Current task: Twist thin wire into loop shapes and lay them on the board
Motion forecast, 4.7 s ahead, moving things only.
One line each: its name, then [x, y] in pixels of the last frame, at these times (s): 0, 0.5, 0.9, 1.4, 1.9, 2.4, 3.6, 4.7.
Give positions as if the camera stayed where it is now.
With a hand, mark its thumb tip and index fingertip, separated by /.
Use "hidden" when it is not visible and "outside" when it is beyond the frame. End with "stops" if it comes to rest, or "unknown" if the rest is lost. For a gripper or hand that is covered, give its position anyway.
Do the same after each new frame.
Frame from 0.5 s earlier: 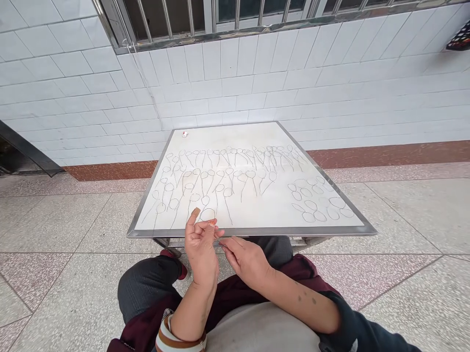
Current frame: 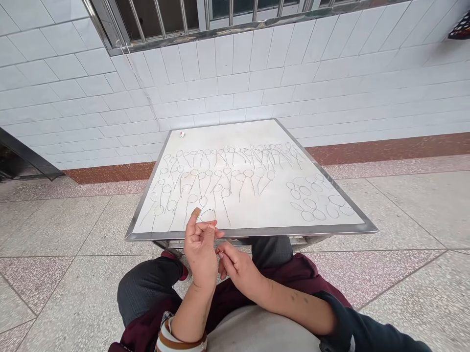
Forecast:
thin wire loop: [209, 217] [227, 226] [227, 224] [227, 224] [230, 222] [235, 227] [230, 227] [225, 225]
left hand: [212, 224]/[197, 210] [227, 233]/[210, 212] [226, 234]/[211, 215] [222, 232]/[209, 216] [225, 233]/[221, 218] [234, 244]/[231, 226] [232, 259]/[230, 239] [224, 255]/[215, 234]
right hand: [221, 256]/[215, 260] [231, 230]/[225, 227] [231, 228]/[228, 228] [227, 232]/[224, 229] [229, 228]/[229, 231] [235, 229]/[237, 234] [230, 231]/[234, 236] [226, 232]/[225, 234]

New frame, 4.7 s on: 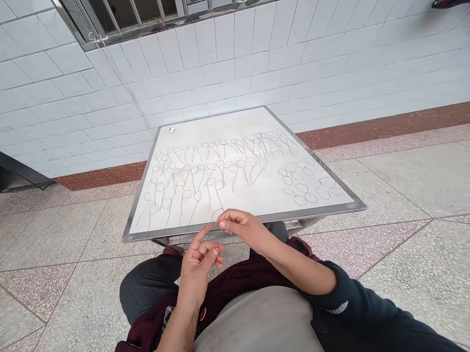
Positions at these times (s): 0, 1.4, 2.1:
thin wire loop: [218, 217] [211, 219] [203, 218]
left hand: [219, 247]/[210, 227] [215, 231]/[196, 215] [208, 222]/[193, 214]
right hand: [219, 224]/[219, 227] [217, 225]/[222, 224] [210, 231]/[209, 232]

